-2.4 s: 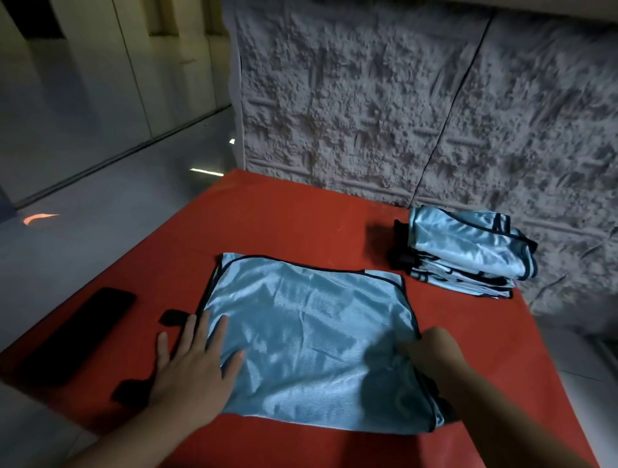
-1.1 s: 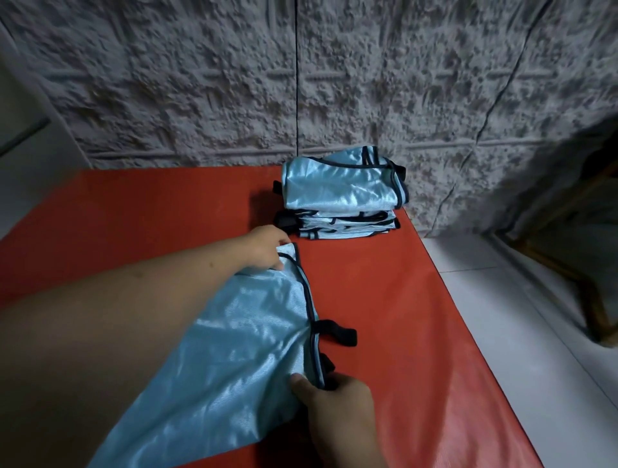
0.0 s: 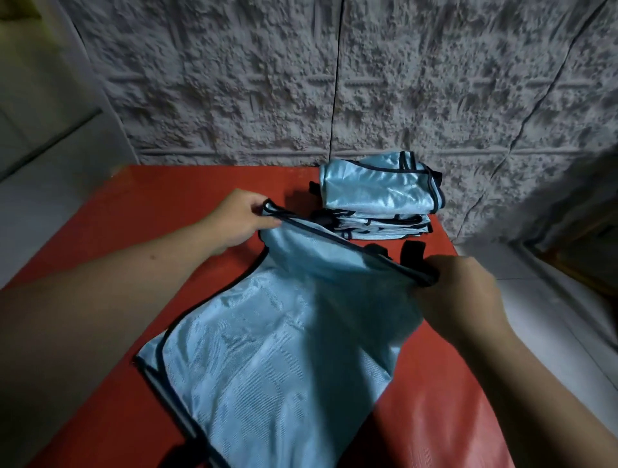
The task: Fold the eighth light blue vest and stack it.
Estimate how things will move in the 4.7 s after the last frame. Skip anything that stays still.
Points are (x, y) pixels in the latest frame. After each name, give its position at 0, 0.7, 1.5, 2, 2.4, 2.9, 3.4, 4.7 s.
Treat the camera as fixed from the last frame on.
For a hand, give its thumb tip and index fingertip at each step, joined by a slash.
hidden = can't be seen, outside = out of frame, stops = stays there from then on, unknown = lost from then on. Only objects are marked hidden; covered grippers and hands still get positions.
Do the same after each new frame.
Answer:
light blue vest with black trim: (290, 338) (260, 370) (264, 390) (302, 359) (303, 353) (306, 371) (315, 372) (285, 359)
left hand: (278, 224)/(281, 218) (164, 332)/(178, 320) (164, 354)/(160, 351) (218, 393)/(198, 353) (297, 421)/(302, 387) (282, 448)/(294, 409) (291, 373)/(298, 364) (273, 382)/(278, 327)
right hand: (427, 286)/(429, 287) outside (285, 462)/outside (371, 378)/(378, 397) (342, 429)/(346, 410) (352, 467)/(344, 432) (375, 379)/(385, 373) (320, 345)/(311, 332)

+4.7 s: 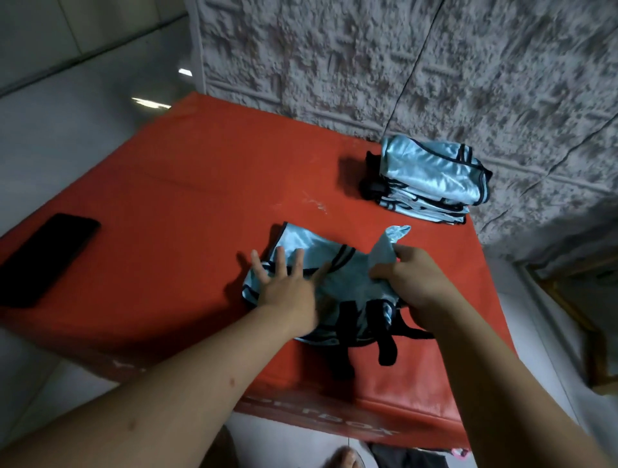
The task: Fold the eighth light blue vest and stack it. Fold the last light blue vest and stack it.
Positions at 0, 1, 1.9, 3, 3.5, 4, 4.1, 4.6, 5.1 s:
light blue vest with black trim: (333, 285) (297, 272) (344, 301) (362, 302) (425, 182) (411, 166) (410, 166) (410, 165) (389, 186)
stack of folded light blue vests: (429, 180) (429, 180) (429, 180) (429, 180) (429, 180) (429, 180) (429, 180) (428, 194) (409, 211)
left hand: (315, 303)/(326, 261) (272, 256)/(274, 223) (321, 256)/(290, 268) (345, 292)/(351, 253) (423, 159)/(431, 140) (396, 165)/(400, 147) (397, 167)/(393, 146) (404, 176)/(396, 182) (382, 199)/(376, 204)
right hand: (372, 277)/(366, 266) (312, 287)/(329, 308) (413, 266)/(430, 303) (408, 315)/(417, 297) (491, 172)/(497, 171) (452, 173)/(462, 180) (451, 174)/(457, 184) (440, 180)/(438, 193) (423, 201)/(425, 211)

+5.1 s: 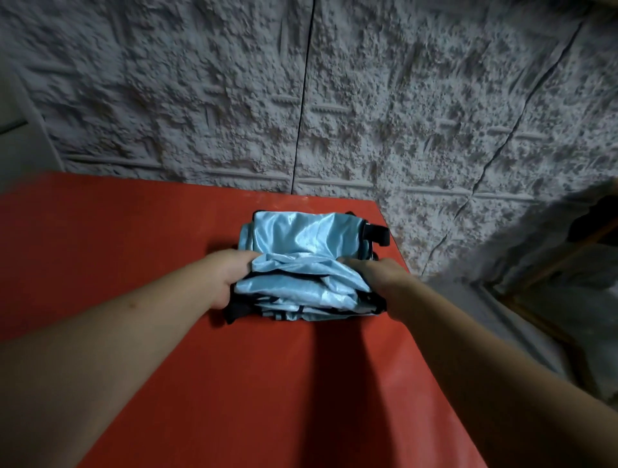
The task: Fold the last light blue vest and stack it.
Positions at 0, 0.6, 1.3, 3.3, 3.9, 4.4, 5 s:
light blue vest with black trim: (307, 241) (307, 266) (299, 258) stops
stack of folded light blue vests: (305, 292) (289, 331) (301, 314) stops
left hand: (281, 271)/(279, 277) (181, 275)/(177, 293) outside outside unknown
right hand: (335, 263)/(344, 273) (323, 271)/(354, 265) outside outside outside unknown

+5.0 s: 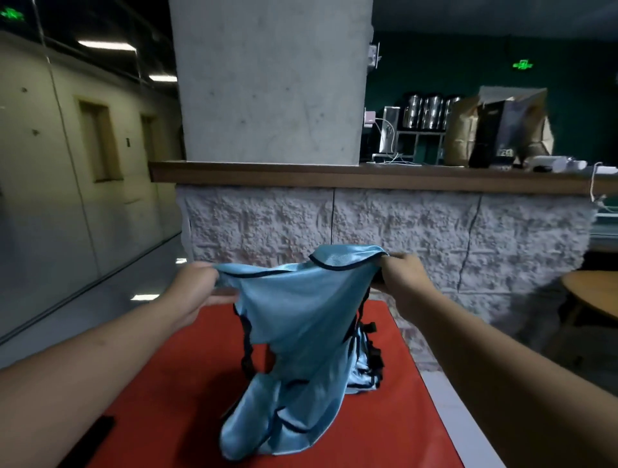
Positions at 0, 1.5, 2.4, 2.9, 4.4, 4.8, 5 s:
light blue vest with black trim: (299, 338) (275, 433) (286, 457) (280, 434) outside (230, 454) (209, 455)
left hand: (215, 284)/(236, 272) (235, 430)/(242, 424) (232, 420)/(233, 418) (212, 388)/(217, 395) (220, 359)/(235, 352) (179, 248)/(161, 291) (168, 207)/(133, 252)
right hand: (379, 269)/(367, 267) (306, 434)/(300, 418) (328, 390)/(325, 402) (356, 349)/(348, 350) (348, 285)/(345, 295) (371, 223)/(361, 224) (373, 186)/(365, 182)

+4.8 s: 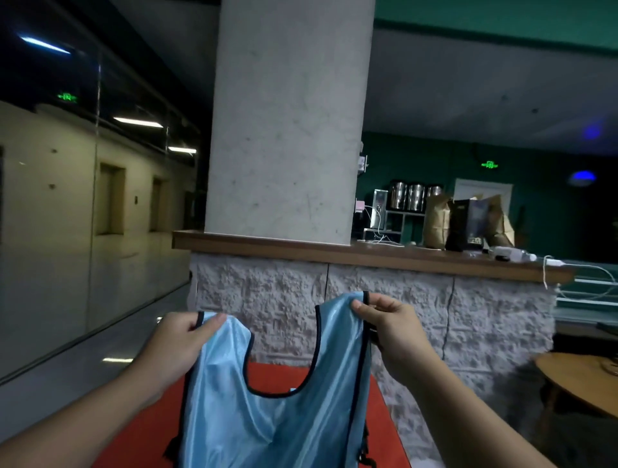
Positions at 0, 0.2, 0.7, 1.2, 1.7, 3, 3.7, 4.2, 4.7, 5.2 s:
light blue vest with black trim: (275, 425) (274, 412) (254, 375) (217, 441) (213, 446) outside outside outside outside outside
left hand: (228, 314)/(207, 344) (228, 287)/(197, 315) (173, 212)/(177, 199) (151, 340)/(164, 326) (168, 349)/(172, 343) outside outside outside outside outside
right hand: (353, 304)/(346, 305) (354, 282)/(349, 278) (355, 208)/(349, 190) (288, 305)/(281, 291) (266, 329)/(262, 321) outside outside outside outside outside

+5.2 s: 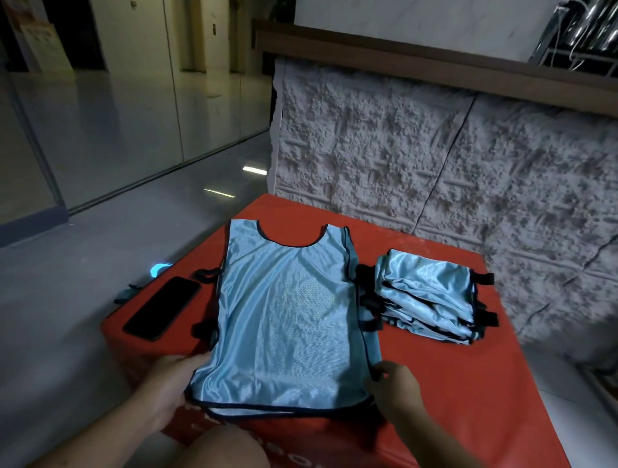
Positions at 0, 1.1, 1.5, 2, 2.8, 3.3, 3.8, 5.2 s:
light blue vest with black trim: (288, 318) (281, 319) (281, 322) (280, 322) (269, 348) (280, 304) stops
left hand: (215, 355)/(220, 362) (201, 375)/(195, 375) (199, 377)/(181, 352) (156, 402)/(183, 369) (125, 390)/(154, 390) (193, 253)/(203, 251) (219, 246)/(209, 256) (216, 270)/(217, 260)
right hand: (366, 386)/(367, 382) (384, 377)/(388, 383) (386, 376)/(384, 360) (400, 405)/(371, 378) (423, 412)/(423, 418) (376, 260)/(361, 258) (347, 251)/(355, 257) unknown

